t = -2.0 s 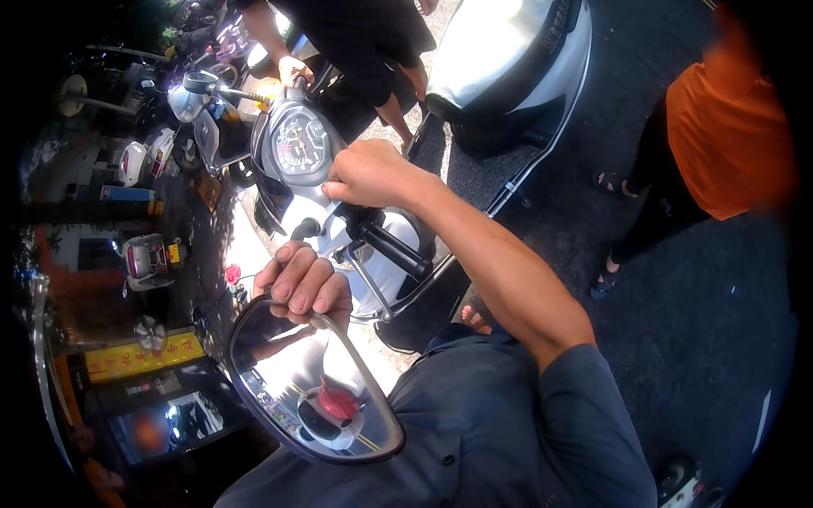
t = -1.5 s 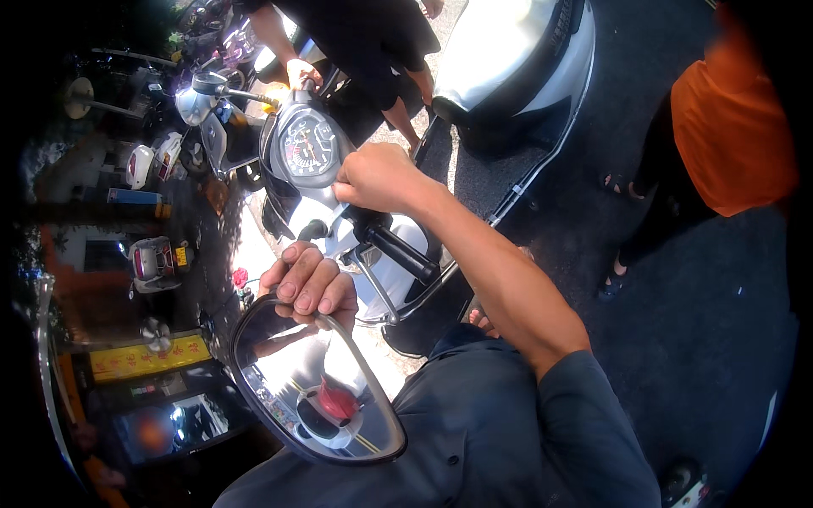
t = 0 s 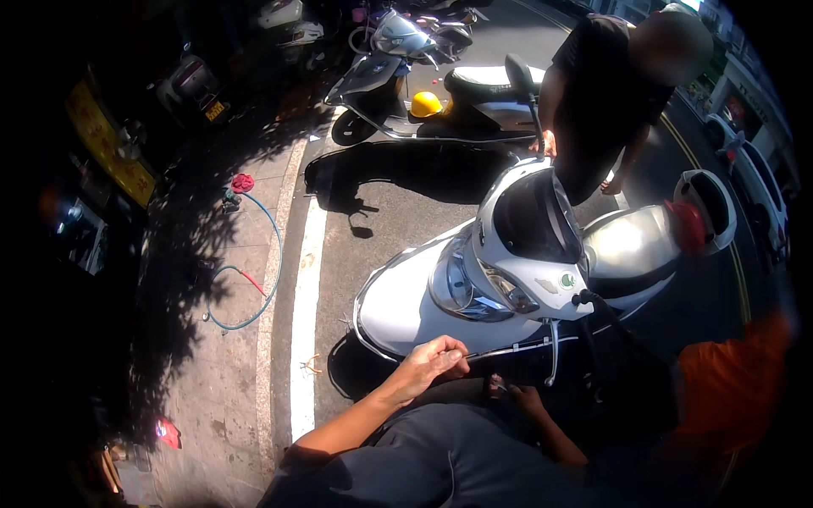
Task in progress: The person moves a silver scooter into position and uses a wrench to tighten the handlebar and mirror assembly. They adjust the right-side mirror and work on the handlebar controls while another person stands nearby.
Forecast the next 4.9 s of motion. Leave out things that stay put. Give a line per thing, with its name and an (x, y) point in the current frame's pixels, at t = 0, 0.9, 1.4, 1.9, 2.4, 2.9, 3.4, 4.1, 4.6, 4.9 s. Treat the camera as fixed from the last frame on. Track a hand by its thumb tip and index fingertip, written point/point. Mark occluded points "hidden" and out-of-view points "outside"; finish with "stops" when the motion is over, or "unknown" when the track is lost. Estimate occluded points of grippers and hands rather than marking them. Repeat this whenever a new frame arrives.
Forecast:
black-cased scooter mirror: (520, 77) (520, 77) (520, 77) (520, 77) (494, 102) (451, 124) (448, 160) (456, 154) (463, 176) (468, 180)
silver open-end wrench: hidden (585, 138) (570, 148) (548, 157) (477, 179) (427, 195) (445, 212) (478, 209) (497, 203) (503, 208)
left hand: (462, 350)/(469, 355) (233, 246)/(236, 249) (299, 133)/(300, 136) (466, 98)/(471, 105) (539, 163)/(526, 182) (516, 185)/(497, 191) (529, 199)/(496, 205) (525, 200)/(490, 197) (528, 207)/(497, 214) (531, 205)/(502, 216)
right hand: (510, 386)/(511, 394) (576, 137)/(578, 144) (563, 144)/(561, 149) (541, 153)/(531, 155) (483, 170)/(483, 179) (429, 187)/(433, 188) (443, 199)/(438, 206) (481, 190)/(477, 199) (485, 197)/(483, 209) (488, 203)/(490, 218)

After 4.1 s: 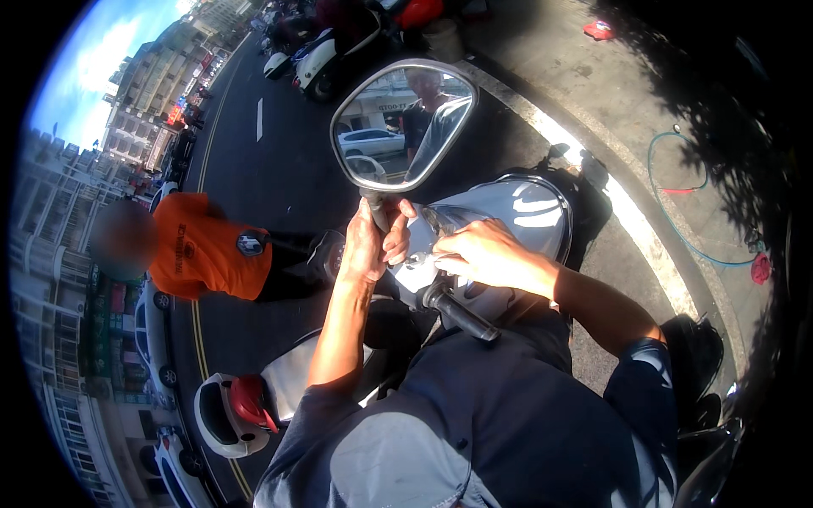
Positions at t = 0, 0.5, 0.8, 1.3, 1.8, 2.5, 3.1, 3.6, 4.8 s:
black-cased scooter mirror: (403, 124) (399, 127) (395, 127) (417, 125) (412, 121) (420, 70) (414, 68) (426, 121) (370, 270)
silver open-end wrench: (434, 226) (421, 255) (414, 254) (422, 255) (433, 241) (431, 201) (393, 222) hidden (422, 177)
left hand: (358, 190)/(410, 213) (357, 193)/(401, 209) (355, 195)/(396, 209) (365, 199)/(409, 211) (352, 172)/(400, 178) (330, 118)/(391, 131) (331, 137)/(380, 139) (373, 191)/(393, 184) (381, 232)/(393, 219)
right hand: (445, 261)/(449, 257) (437, 254)/(438, 246) (432, 250)/(428, 242) (435, 252)/(435, 242) (436, 245)/(439, 232) (444, 201)/(450, 194) (372, 229)/(376, 217) (385, 216)/(384, 208) (431, 182)/(448, 190)

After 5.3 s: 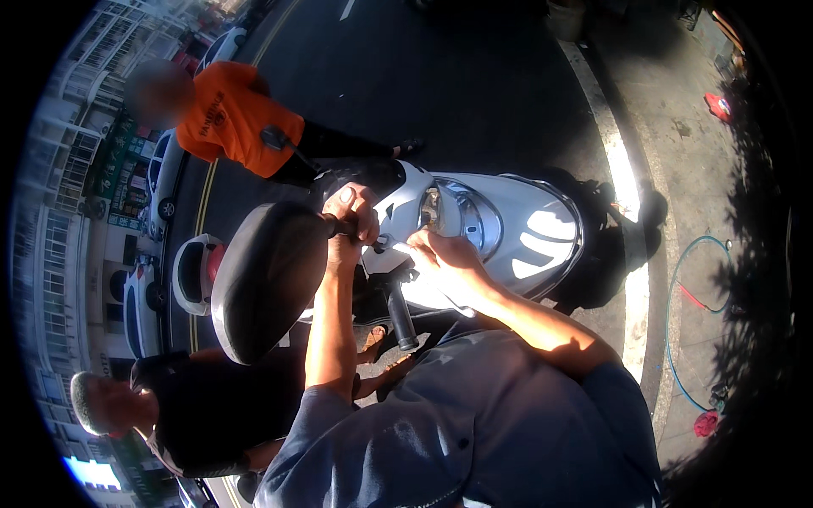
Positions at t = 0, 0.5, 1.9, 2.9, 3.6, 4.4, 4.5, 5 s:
black-cased scooter mirror: (271, 279) (289, 273) (264, 286) (262, 281) (270, 285) (263, 276) stops
silver open-end wrench: (403, 248) (398, 249) (404, 267) (419, 253) (412, 197) (393, 237) (398, 229) (396, 236)
left hand: (344, 190)/(369, 204) (365, 190)/(379, 202) (347, 184)/(366, 189) (362, 200)/(380, 203) (354, 199)/(370, 199) (356, 192)/(373, 191) (358, 190)/(377, 188) (359, 192)/(382, 188)
right hand: (416, 253)/(417, 249) (407, 258)/(409, 253) (407, 279)/(404, 267) (413, 247)/(399, 245) (404, 195)/(407, 190) (385, 244)/(394, 220) (391, 242)/(399, 209) (385, 248)/(390, 201)

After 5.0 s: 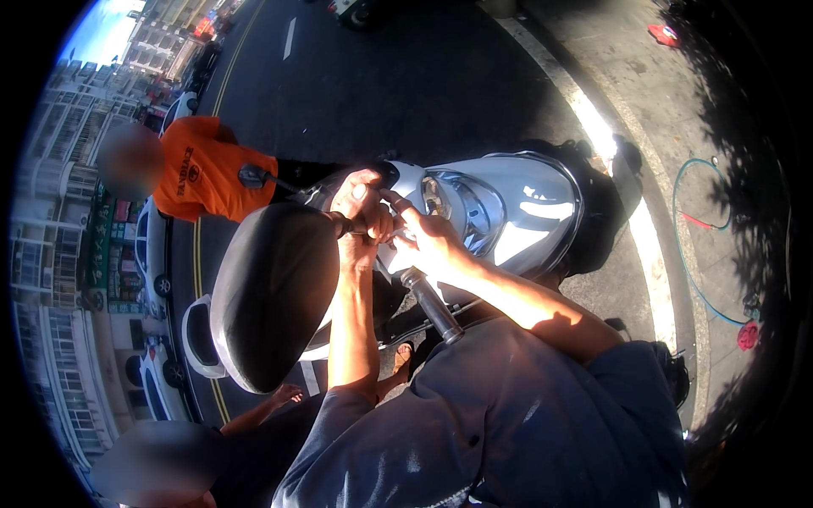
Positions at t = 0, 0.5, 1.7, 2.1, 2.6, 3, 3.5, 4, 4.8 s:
black-cased scooter mirror: (276, 296) (275, 304) (279, 297) (279, 295) (288, 297) (285, 294) (254, 209) (372, 93) (298, 294)
silver open-end wrench: (404, 230) (398, 240) (401, 231) (402, 232) (408, 195) hidden hidden hidden (384, 155)
left hand: (359, 187)/(380, 178) (355, 189)/(377, 181) (360, 187)/(383, 180) (356, 189)/(380, 182) (354, 187)/(378, 178) (337, 189)/(365, 173) (327, 240)/(346, 213) (386, 188)/(377, 185) (389, 239)/(388, 220)
right hand: (396, 246)/(389, 196) (390, 245)/(384, 192) (392, 248)/(389, 204) (390, 248)/(388, 206) (401, 217)/(389, 178) (351, 247)/(327, 220) (300, 239)/(310, 202) (370, 132)/(368, 141) (335, 291)/(335, 270)

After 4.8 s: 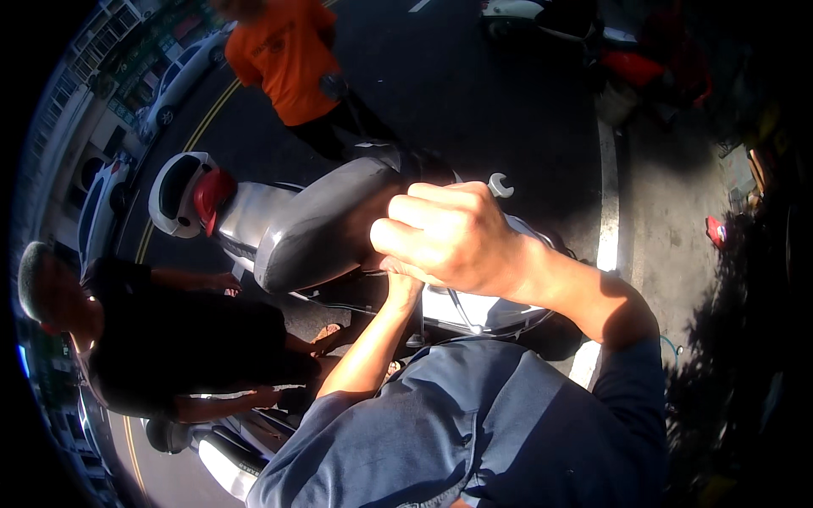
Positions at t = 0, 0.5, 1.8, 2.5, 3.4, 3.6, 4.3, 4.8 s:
black-cased scooter mirror: (330, 226) (302, 227) (365, 244) (394, 88) (407, 89) (410, 86) stops
silver open-end wrench: (499, 188) (441, 149) (541, 177) hidden (468, 189) (472, 219) (465, 222) (440, 264)
left hand: (427, 235)/(432, 218) (400, 220)/(417, 212) (427, 204)/(422, 194) (387, 177)/(415, 184) (424, 170)/(431, 186) (417, 166)/(424, 175) (406, 159)/(416, 170) (405, 158)/(417, 166)
right hand: (380, 251)/(401, 238) (383, 179)/(407, 173) (447, 233)/(461, 195) (375, 122)/(397, 100) (470, 125)/(466, 136) (505, 171)/(496, 178) (459, 213)/(451, 219) (430, 267)/(440, 256)

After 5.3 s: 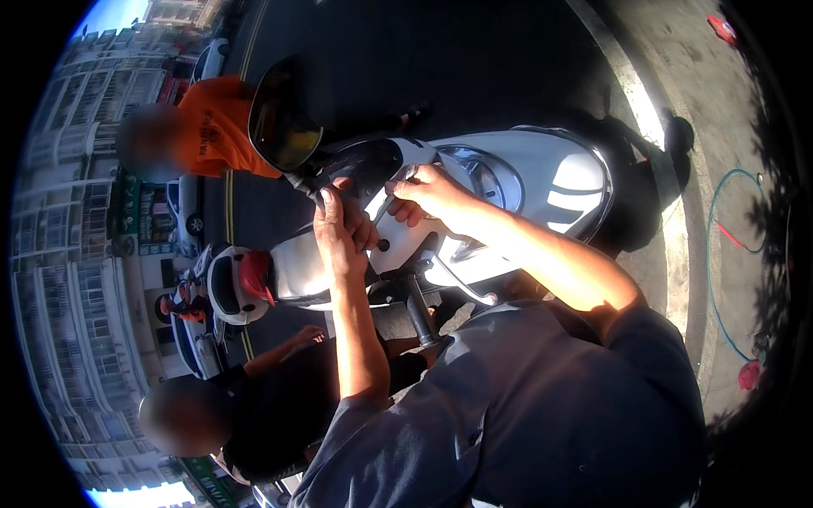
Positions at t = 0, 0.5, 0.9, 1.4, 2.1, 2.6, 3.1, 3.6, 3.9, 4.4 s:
black-cased scooter mirror: (285, 117) (319, 103) (319, 98) (325, 96) (372, 270) (367, 296) (390, 285) (358, 267) (353, 268) (414, 213)
silver open-end wrench: (391, 198) (414, 242) (414, 243) (419, 200) (430, 237) (438, 260) (427, 253) (415, 245) (419, 230) hidden
left hand: (326, 190)/(352, 181) (348, 192)/(368, 185) (347, 190)/(369, 183) (291, 156)/(327, 153) (278, 216)/(353, 200) (265, 226)/(349, 218) (287, 217)/(362, 196) (325, 228)/(366, 205) (333, 211)/(363, 194) (351, 182)/(369, 184)
right hand: (393, 185)/(396, 192) (415, 247)/(419, 239) (414, 251)/(418, 242) (414, 204)/(411, 207) (433, 220)/(432, 216) (450, 258)/(450, 258) (421, 255)/(423, 273) (416, 243)/(416, 263) (415, 221)/(422, 243) (398, 215)/(426, 228)

